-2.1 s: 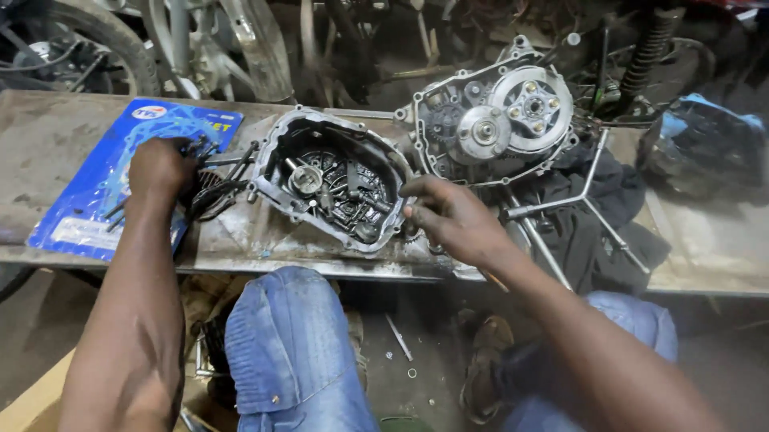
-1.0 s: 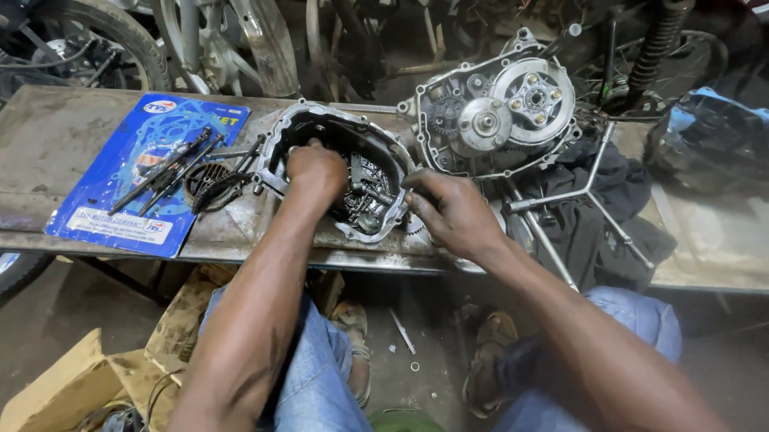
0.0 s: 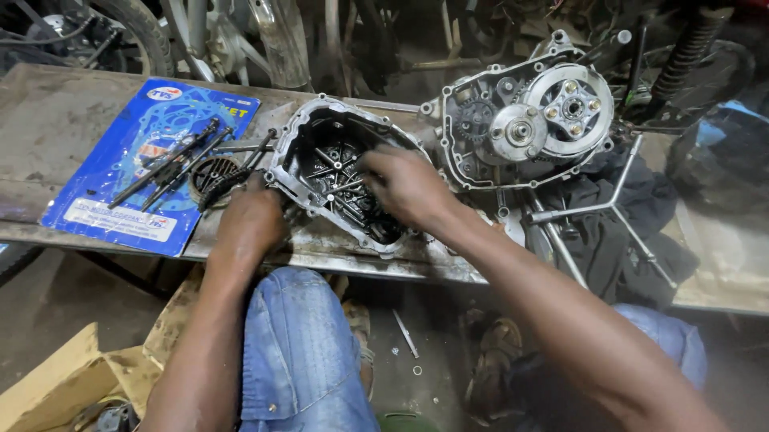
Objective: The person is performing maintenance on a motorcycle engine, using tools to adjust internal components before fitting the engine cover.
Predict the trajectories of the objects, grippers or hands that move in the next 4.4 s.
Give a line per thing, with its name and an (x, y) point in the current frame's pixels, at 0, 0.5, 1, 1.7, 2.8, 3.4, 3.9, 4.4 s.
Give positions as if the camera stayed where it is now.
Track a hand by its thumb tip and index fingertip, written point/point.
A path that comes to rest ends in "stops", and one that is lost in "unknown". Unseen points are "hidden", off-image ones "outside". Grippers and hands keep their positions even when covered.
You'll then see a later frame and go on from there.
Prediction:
small round clutch pusher: hidden hidden hidden hidden hidden (433, 158) (469, 131) (511, 150)
left hand: (281, 225)/(276, 212) (311, 173)/(321, 158) (335, 162)/(331, 164) (333, 165)/(331, 171) (342, 162)/(340, 169) (407, 164)/(403, 161) (469, 143)/(473, 121) (504, 157)/(504, 131)
right hand: (367, 181)/(364, 174) (371, 182)/(367, 182) (397, 177)/(399, 157) (440, 184)/(437, 157) (445, 187)/(439, 163) (448, 167)/(440, 158) (472, 155)/(481, 128) (516, 156)/(548, 101)

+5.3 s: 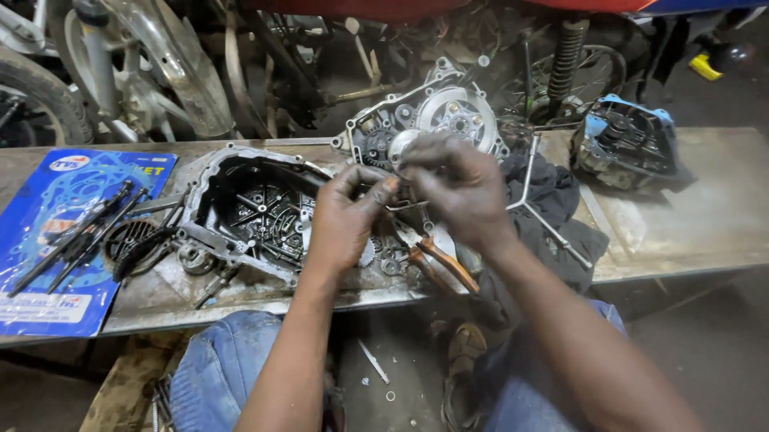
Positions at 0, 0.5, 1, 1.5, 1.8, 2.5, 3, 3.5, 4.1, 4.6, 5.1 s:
small round clutch pusher: (399, 176) (462, 122) (456, 124) stops
left hand: (400, 183)/(394, 183) (429, 121)/(418, 127) (438, 154)/(431, 127) (445, 164)/(433, 127) (445, 163)/(432, 127) (449, 159)/(431, 123) (450, 167)/(432, 111) (424, 157)/(410, 121) (271, 197)/(276, 198) (291, 259)/(281, 221) (255, 194)/(268, 189)
right hand: (412, 166)/(412, 154) (465, 127)/(467, 126) (466, 125)/(456, 126) (457, 129)/(455, 129) (474, 129)/(466, 121) (475, 131)/(467, 130) (459, 126)/(467, 128) (457, 119)/(471, 122) (450, 115)/(472, 126) (461, 115)/(475, 122) (471, 118)/(480, 124)

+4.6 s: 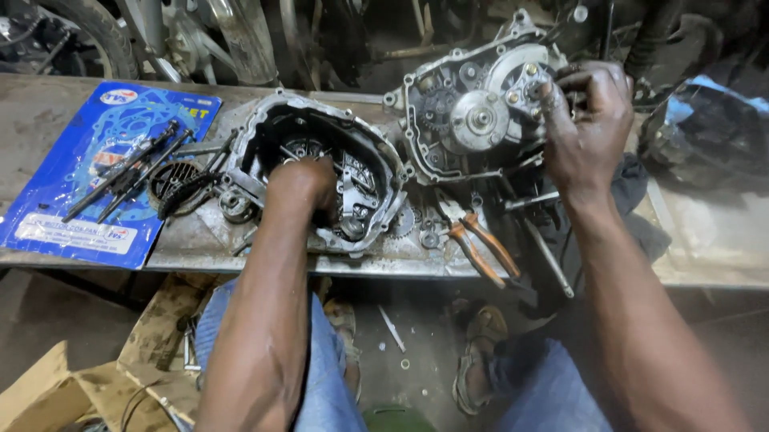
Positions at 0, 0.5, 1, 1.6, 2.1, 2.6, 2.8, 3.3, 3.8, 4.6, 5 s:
grey metal engine cover: (318, 168) (318, 168) (318, 168) (318, 168) (318, 168) (317, 175) (302, 171) (225, 104) (242, 85) (228, 89) (88, 100)
handful of bolts and screws: (326, 187) (326, 187) (326, 187) (326, 187) (326, 187) (326, 187) (306, 182) (229, 115) (238, 97) (224, 99) (110, 104)
left hand: (333, 221)/(324, 180) (302, 149)/(314, 145) (333, 150)/(328, 148) (198, 131)/(198, 121) (224, 123)/(223, 124) (260, 156)/(255, 137) (247, 158)/(237, 122) (86, 147)/(146, 122) (96, 125)/(146, 98) (145, 223)/(168, 193) (132, 233)/(156, 205)
right hand: (546, 81)/(559, 91) (559, 86)/(568, 94) (537, 93)/(545, 99) (514, 100)/(527, 105) (487, 121)/(494, 128) (363, 223)/(379, 233) (341, 218)/(361, 226) (326, 41)/(341, 70) outside/(355, 21) (333, 107)/(343, 107) (274, 178)/(281, 164)

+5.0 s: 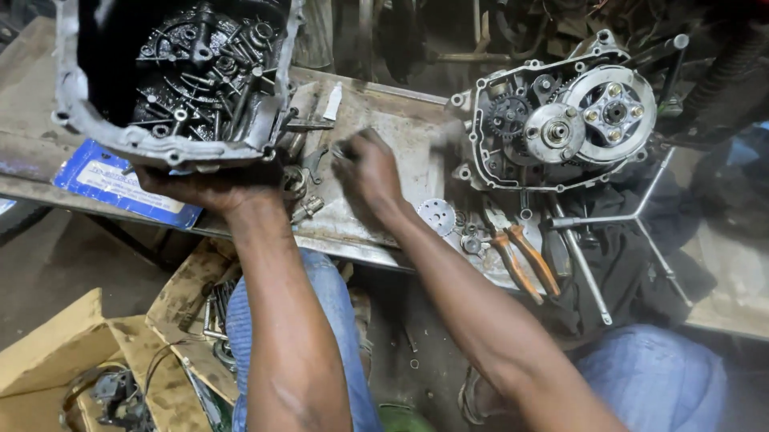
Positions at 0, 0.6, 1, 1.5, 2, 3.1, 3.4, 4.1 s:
grey metal engine cover: (178, 70) (286, 73) (364, 81) (343, 131) (375, 140) (330, 121) (310, 99) (289, 79)
handful of bolts and screws: (207, 78) (294, 77) (393, 116) hidden hidden (381, 169) (377, 171) hidden
left hand: (193, 204)/(215, 179) (229, 114)/(251, 93) (275, 87)/(303, 67) (309, 117)/(318, 119) (383, 127)/(341, 94) (291, 110)/(288, 115) (251, 99)/(263, 94) (206, 106)/(229, 89)
right hand: (328, 168)/(336, 156) (406, 105)/(402, 99) (446, 106)/(431, 108) (415, 131)/(401, 138) (395, 137)/(380, 134) (402, 157)/(387, 139) (400, 162)/(383, 146) (357, 173)/(357, 174)

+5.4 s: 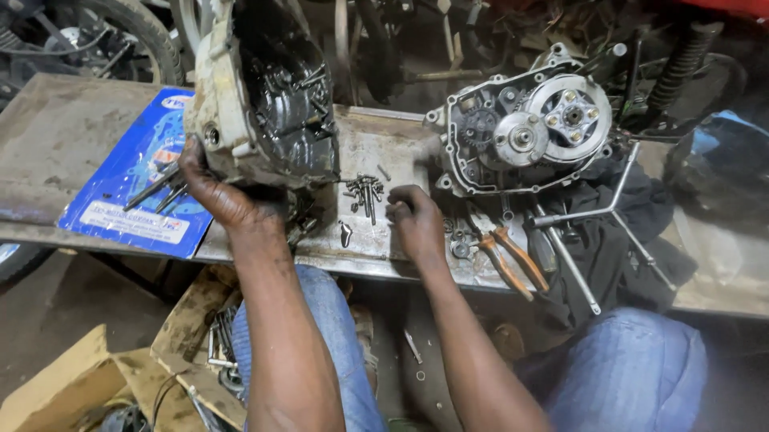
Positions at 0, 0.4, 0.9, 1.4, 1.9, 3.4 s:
grey metal engine cover: (262, 96) (287, 99) (292, 92) (284, 102) (278, 105) (319, 125)
left hand: (189, 121)/(208, 108) (201, 127)/(221, 111) (210, 133)/(235, 109) (203, 145)/(236, 117) (207, 148)/(238, 124) (239, 131)/(258, 113)
right hand: (395, 203)/(386, 194) (354, 253)/(348, 244) (361, 245)/(360, 243) (368, 252)/(358, 244) (412, 228)/(410, 221) (374, 135)/(392, 98)

